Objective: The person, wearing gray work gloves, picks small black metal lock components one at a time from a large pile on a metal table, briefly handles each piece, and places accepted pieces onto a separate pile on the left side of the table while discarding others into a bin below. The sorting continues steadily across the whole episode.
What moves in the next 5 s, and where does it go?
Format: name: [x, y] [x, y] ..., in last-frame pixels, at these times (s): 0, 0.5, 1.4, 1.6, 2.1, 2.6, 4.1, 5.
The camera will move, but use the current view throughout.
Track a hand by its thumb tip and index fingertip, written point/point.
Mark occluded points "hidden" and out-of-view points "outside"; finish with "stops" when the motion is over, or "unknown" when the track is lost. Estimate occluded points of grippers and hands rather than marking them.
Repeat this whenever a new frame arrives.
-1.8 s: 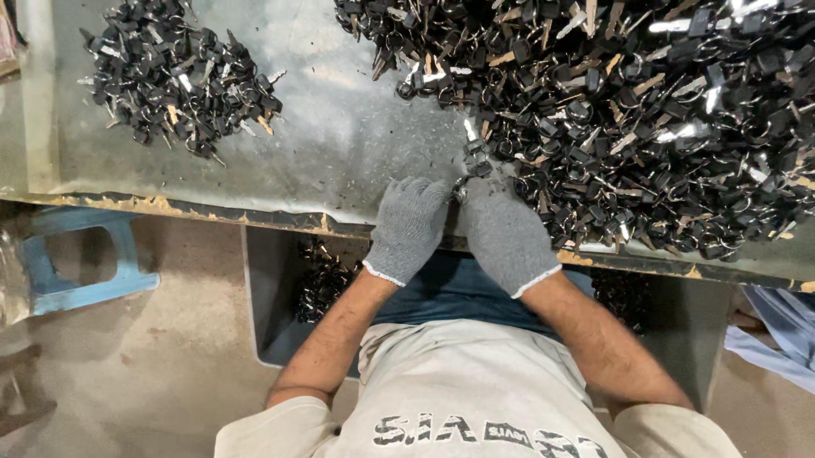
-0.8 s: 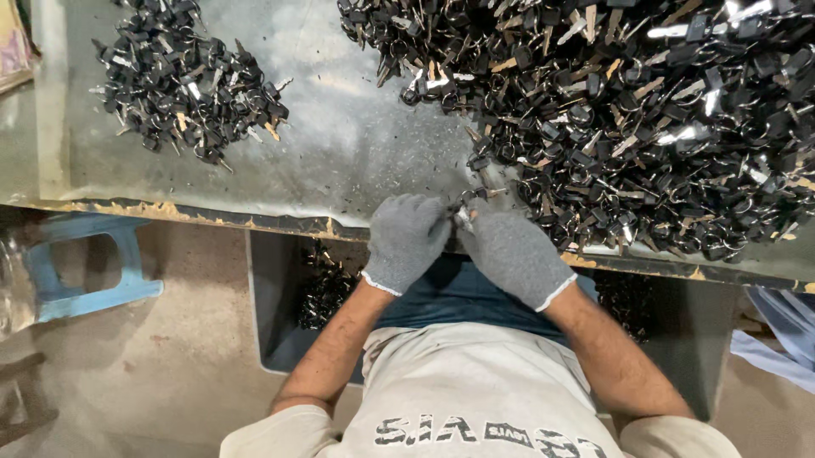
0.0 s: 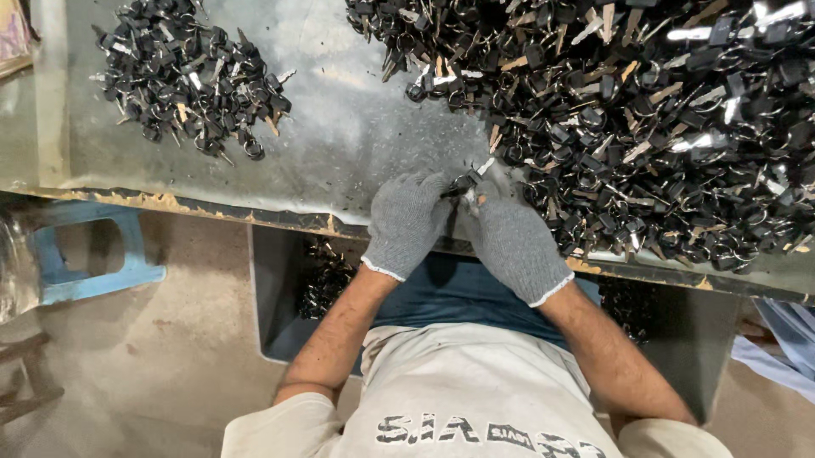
small metal hand tool: [470, 198] [476, 201] [470, 202] [470, 206] [471, 219] [463, 234] [463, 211] [473, 208]
black-headed keys on a ring: [466, 182] [465, 181] [454, 183] [456, 180] [463, 203] [458, 200] [455, 185] [467, 194]
left hand: [446, 204]/[446, 182] [448, 204]/[437, 176] [443, 207]/[444, 172] [446, 208]/[459, 184] [450, 215]/[442, 211] [442, 208]/[437, 183] [445, 216]/[454, 191] [449, 215]/[440, 211]
right hand: [469, 221]/[483, 205] [477, 219]/[485, 189] [473, 220]/[484, 182] [476, 216]/[485, 198] [480, 229]/[492, 198] [470, 250]/[478, 231] [464, 228]/[463, 178] [470, 224]/[487, 182]

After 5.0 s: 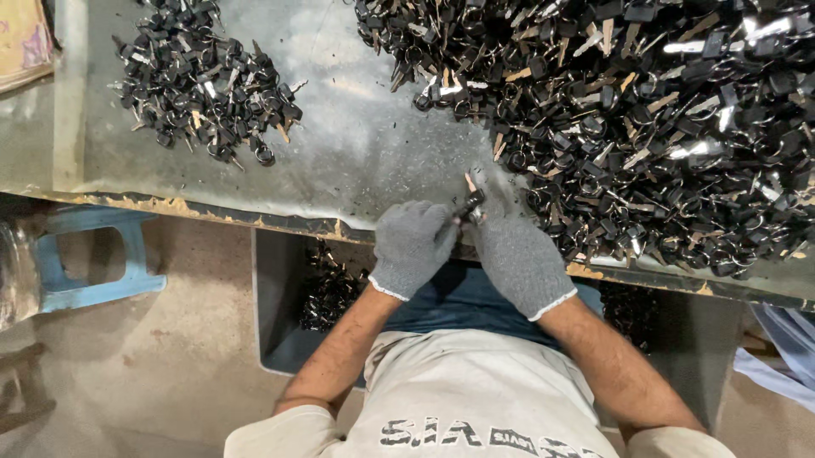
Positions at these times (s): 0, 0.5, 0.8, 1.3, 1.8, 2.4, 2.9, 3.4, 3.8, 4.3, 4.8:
small metal hand tool: [476, 215] [479, 217] [477, 215] hidden hidden hidden hidden [468, 208] [482, 225] [468, 217] [473, 237]
black-headed keys on a ring: [471, 201] [288, 137] stops
black-headed keys on a ring: [427, 97] [444, 147] [455, 178] [469, 201] [480, 195] [476, 187] [474, 189] [460, 189] [461, 211] [275, 173] [275, 173]
black-headed keys on a ring: hidden hidden hidden hidden hidden [467, 112] [467, 112] [467, 112] [467, 112] [467, 112] [475, 197]
left hand: [453, 222]/[444, 218] [445, 127]/[443, 120] [451, 199]/[451, 175] [451, 217]/[454, 202] [467, 187]/[485, 163] [450, 211]/[455, 191] [452, 212]/[457, 192] [449, 218]/[455, 191] [455, 220]/[449, 211] [444, 143]/[426, 116] [468, 205]/[461, 183]
right hand: [474, 231]/[490, 190] [470, 232]/[486, 179] [475, 233]/[483, 176] [487, 225]/[491, 187] [464, 232]/[480, 211] [483, 223]/[489, 217] [488, 220]/[497, 210] [468, 231]/[474, 217] [485, 243]/[495, 205] [469, 236]/[476, 226] [474, 252]/[480, 234]

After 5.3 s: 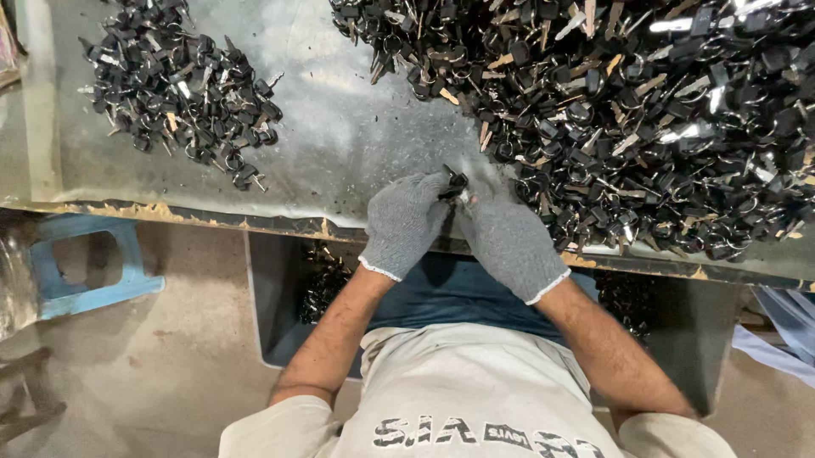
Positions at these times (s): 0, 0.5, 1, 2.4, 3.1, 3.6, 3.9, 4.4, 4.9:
small metal hand tool: [463, 197] hidden hidden [464, 201] [470, 210] [464, 207] [461, 206] [456, 203] [463, 216]
left hand: [443, 204]/[447, 180] [447, 202]/[449, 185] [438, 206]/[453, 181] [437, 212]/[442, 188] [445, 203]/[445, 162] [439, 206]/[441, 192] [440, 206]/[442, 192] [437, 211]/[449, 185] [442, 218]/[441, 209]
right hand: [465, 216]/[474, 174] [473, 217]/[482, 169] [469, 217]/[484, 204] [470, 206]/[478, 160] [462, 223]/[466, 157] [468, 210]/[466, 171] [465, 204]/[472, 162] [453, 221]/[460, 191] [475, 226]/[484, 192]

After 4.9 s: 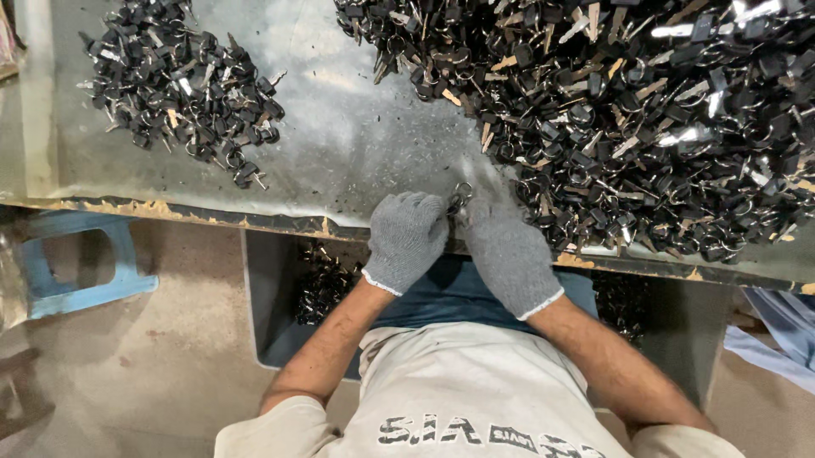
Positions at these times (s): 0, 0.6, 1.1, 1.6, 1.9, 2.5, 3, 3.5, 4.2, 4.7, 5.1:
small metal hand tool: [462, 216] [469, 198] [473, 197] [455, 202] [456, 211] [479, 191] hidden hidden [446, 226] [452, 223] [471, 203]
black-headed keys on a ring: [460, 196] [458, 187] [460, 188] [456, 184] [338, 144] [285, 108] stops
left hand: [442, 218]/[441, 209] [440, 207]/[438, 198] [443, 207]/[440, 200] [441, 206]/[445, 195] [396, 166]/[398, 155] [447, 197]/[442, 176] [434, 200]/[447, 182] [438, 201]/[447, 181] [428, 191]/[426, 157] [443, 189]/[438, 165] [441, 204]/[438, 177]
right hand: [474, 227]/[484, 193] [471, 219]/[477, 195] [467, 211]/[480, 166] [456, 216]/[466, 210] [458, 226]/[460, 201] [480, 211]/[499, 185] [469, 206]/[462, 154] [466, 201]/[470, 160] [449, 241]/[450, 179] [456, 239]/[463, 212] [466, 225]/[473, 186]

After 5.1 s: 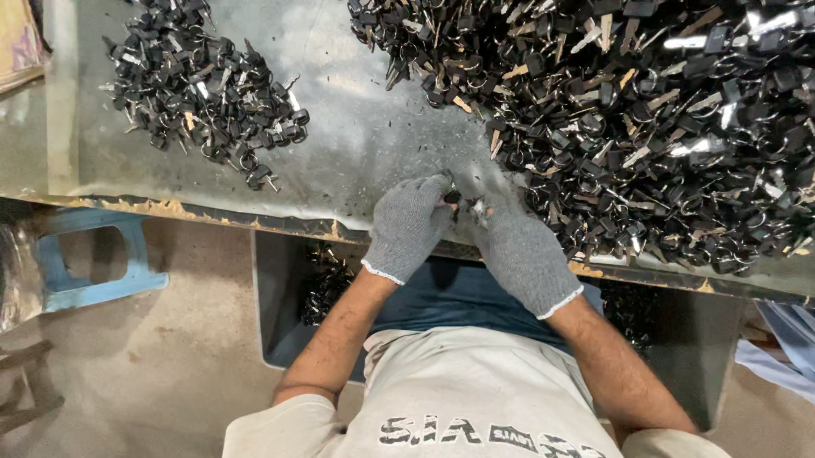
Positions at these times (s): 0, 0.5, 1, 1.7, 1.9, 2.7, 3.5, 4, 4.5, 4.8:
black-headed keys on a ring: [452, 198] [449, 183] [461, 198] [308, 140] stops
black-headed keys on a ring: hidden hidden [438, 93] [434, 91] [444, 164] [458, 193] [461, 189] [458, 191] [466, 186] [470, 182]
left hand: [449, 210]/[447, 182] [441, 216]/[448, 186] [449, 218]/[446, 202] [442, 99]/[424, 72] [458, 162]/[438, 155] [445, 206]/[441, 174] [446, 207]/[450, 193] stops
right hand: [474, 230]/[482, 192] [470, 225]/[474, 172] [479, 225]/[493, 169] [464, 231]/[467, 214] [466, 228]/[473, 172] [478, 222]/[499, 181] [475, 215]/[478, 166] [473, 211]/[480, 160] [477, 212]/[480, 162] [478, 217]/[478, 195]

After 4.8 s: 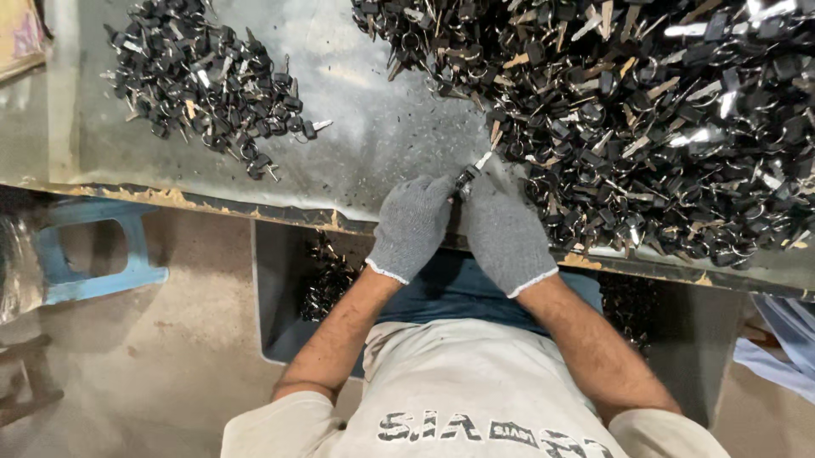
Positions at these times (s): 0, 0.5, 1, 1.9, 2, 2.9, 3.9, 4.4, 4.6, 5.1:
black-headed keys on a ring: [470, 174] [473, 175] [461, 181] [300, 107] stops
black-headed keys on a ring: hidden hidden hidden [462, 189] [458, 192] hidden [458, 170] [463, 167] [464, 173] [472, 180]
left hand: [450, 202]/[452, 180] [459, 176]/[469, 132] [445, 196]/[453, 177] [451, 196]/[450, 178] [447, 194]/[441, 176] [473, 177]/[462, 150] [448, 198]/[451, 177] [449, 194]/[451, 175] [452, 198]/[451, 166] [445, 202]/[451, 174]
right hand: [477, 210]/[478, 188] [466, 218]/[481, 207] [475, 207]/[480, 189] [476, 215]/[486, 195] [475, 219]/[486, 193] [478, 228]/[481, 171] [475, 218]/[483, 161] [477, 203]/[483, 159] [482, 215]/[490, 193] [479, 212]/[486, 203]

